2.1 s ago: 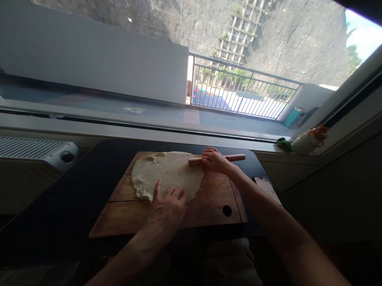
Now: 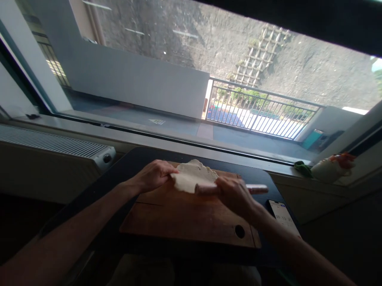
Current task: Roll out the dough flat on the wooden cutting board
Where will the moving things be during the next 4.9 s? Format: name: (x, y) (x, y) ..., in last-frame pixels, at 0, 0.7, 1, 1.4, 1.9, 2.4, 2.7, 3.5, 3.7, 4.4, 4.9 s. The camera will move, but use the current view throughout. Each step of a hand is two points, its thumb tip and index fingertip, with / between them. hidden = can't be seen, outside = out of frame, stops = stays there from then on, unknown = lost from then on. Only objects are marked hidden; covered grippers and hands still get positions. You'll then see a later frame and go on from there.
flattened pale dough: (192, 176) (192, 186) (192, 186) (193, 186) (192, 185) (192, 185) (192, 186) (192, 186) stops
wooden rolling pin: (232, 189) (242, 224) (241, 214) (253, 203) (246, 206) (243, 207) (243, 207) (243, 207) (243, 207) (243, 207) (262, 206)
left hand: (173, 175)/(181, 174) (195, 221)/(200, 218) (205, 215)/(210, 216) (215, 210)/(214, 212) (216, 201)/(215, 202) (216, 203)/(215, 203) (216, 203)/(215, 202) (217, 206)/(219, 202) (214, 207)/(218, 203) (213, 223)/(217, 212) (213, 221)/(215, 208)
right hand: (219, 186)/(218, 192) (217, 200)/(219, 206) (222, 201)/(224, 198) (234, 184)/(237, 186) (227, 198)/(224, 198) (221, 200)/(220, 198) (221, 200)/(221, 199) (221, 200)/(218, 200) (226, 206)/(219, 202) (229, 217)/(218, 208) (245, 196)/(239, 181)

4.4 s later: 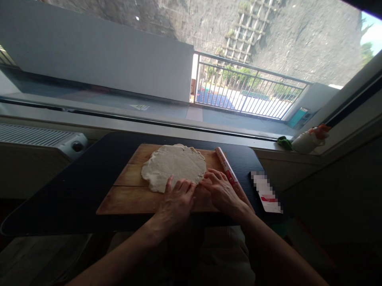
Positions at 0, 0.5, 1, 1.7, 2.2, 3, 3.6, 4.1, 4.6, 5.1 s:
wooden rolling pin: (232, 176) (237, 176) (239, 176) (228, 190) (222, 195) (230, 186) (230, 186) (228, 193) (225, 190) (222, 200)
left hand: (193, 197)/(198, 187) (193, 196)/(196, 185) (196, 197)/(197, 184) (183, 197)/(188, 188) (180, 195)/(186, 193) (198, 180)/(194, 184) (203, 179)/(194, 179) (177, 195)/(183, 191) (176, 196)/(182, 194) (177, 195)/(181, 194)
right hand: (209, 191)/(199, 184) (225, 170)/(220, 157) (231, 170)/(230, 157) (211, 183)/(208, 174) (201, 181)/(202, 171) (208, 173)/(208, 166) (208, 173)/(208, 166) (201, 178)/(201, 171) (198, 175)/(204, 166) (193, 180)/(200, 168)

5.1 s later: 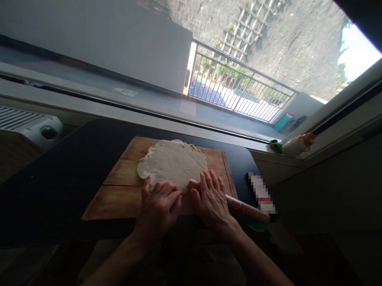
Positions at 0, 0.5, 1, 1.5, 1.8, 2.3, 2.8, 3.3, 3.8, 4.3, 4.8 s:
wooden rolling pin: (227, 201) (229, 185) (230, 184) (228, 195) (229, 189) (230, 191) (230, 177) (230, 177) (229, 180) (228, 178) (226, 180)
left hand: (181, 196)/(185, 194) (181, 195)/(185, 194) (181, 196)/(185, 194) (181, 196)/(185, 195) (180, 196)/(186, 194) (185, 193)/(189, 191) (187, 183)/(188, 187) (189, 180)/(190, 181) (186, 181)/(187, 184) (179, 188)/(185, 188) (180, 188)/(185, 188)
right hand: (197, 180)/(203, 167) (206, 164)/(211, 158) (209, 163)/(212, 158) (204, 177)/(208, 164) (208, 173)/(211, 165) (207, 173)/(212, 162) (212, 159)/(214, 157) (211, 160)/(212, 156) (209, 160)/(210, 158) (205, 160)/(207, 159) (203, 159)/(206, 152)

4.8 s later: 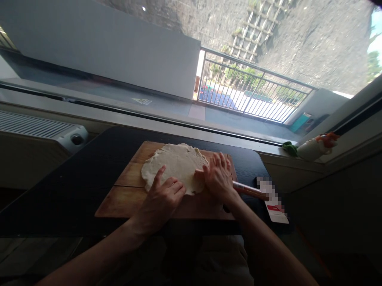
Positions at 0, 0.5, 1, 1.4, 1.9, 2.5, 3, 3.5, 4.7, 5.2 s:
flattened pale dough: (175, 168) (175, 167) (175, 168) (174, 168) (173, 169) (171, 168) (171, 168) (167, 169) (165, 173) (165, 172)
wooden rolling pin: (230, 185) (231, 179) (230, 174) (230, 174) (229, 177) (227, 173) (226, 172) (224, 169) (227, 177) (227, 175)
left hand: (182, 192)/(188, 192) (184, 191)/(186, 192) (184, 190)/(188, 192) (189, 187)/(192, 188) (182, 190)/(187, 190) (189, 183)/(191, 184) (191, 184)/(191, 188) (184, 187)/(185, 189) (187, 191)/(187, 193) (187, 190)/(187, 193)
right hand: (207, 162)/(210, 155) (204, 163)/(206, 159) (203, 161)/(207, 158) (202, 160)/(207, 157) (204, 168)/(206, 162) (208, 157)/(208, 158) (207, 157)/(207, 157) (203, 162)/(202, 163) (202, 169)/(202, 163) (201, 167)/(203, 160)

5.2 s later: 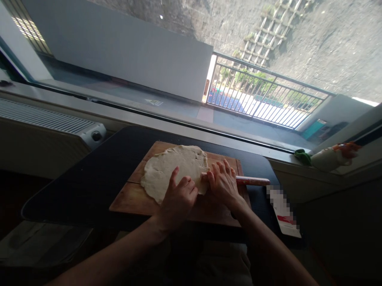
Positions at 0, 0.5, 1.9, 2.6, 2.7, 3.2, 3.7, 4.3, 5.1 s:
flattened pale dough: (175, 173) (174, 179) stops
wooden rolling pin: (235, 180) (234, 183) (235, 184) (238, 190) (236, 184) (238, 181) (238, 179) (239, 182) (239, 187)
left hand: (195, 193)/(195, 195) (198, 194)/(201, 194) (196, 201)/(198, 202) (196, 200)/(198, 202) (196, 200)/(198, 201) (200, 198)/(202, 196) (208, 202)/(204, 198) (195, 189)/(197, 187) (208, 187)/(211, 181)
right hand: (210, 170)/(212, 163) (212, 176)/(211, 176) (214, 168)/(215, 164) (214, 174)/(215, 168) (214, 169)/(215, 165) (218, 162)/(218, 161) (219, 159)/(219, 160) (217, 162)/(217, 162) (225, 175)/(222, 172)

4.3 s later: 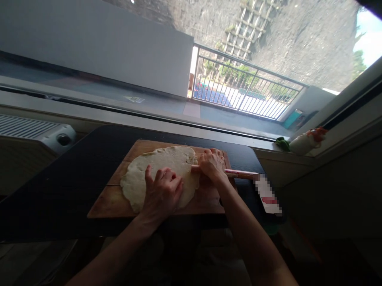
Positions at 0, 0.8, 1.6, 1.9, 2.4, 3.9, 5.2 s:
flattened pale dough: (160, 178) (160, 178) (163, 176) (162, 176) (161, 177) (162, 178) (168, 182)
wooden rolling pin: (226, 172) (225, 177) (226, 173) (227, 176) (226, 176) (227, 175) (234, 168)
left hand: (182, 184)/(184, 182) (194, 181)/(197, 174) (195, 178)/(199, 169) (197, 181)/(200, 169) (197, 178)/(202, 166) (197, 184)/(201, 168) (196, 156)/(198, 157)
right hand: (204, 156)/(203, 156) (211, 167)/(208, 165) (215, 175)/(214, 166) (215, 180)/(214, 167) (213, 182)/(213, 168) (215, 184)/(214, 168) (222, 162)/(221, 156)

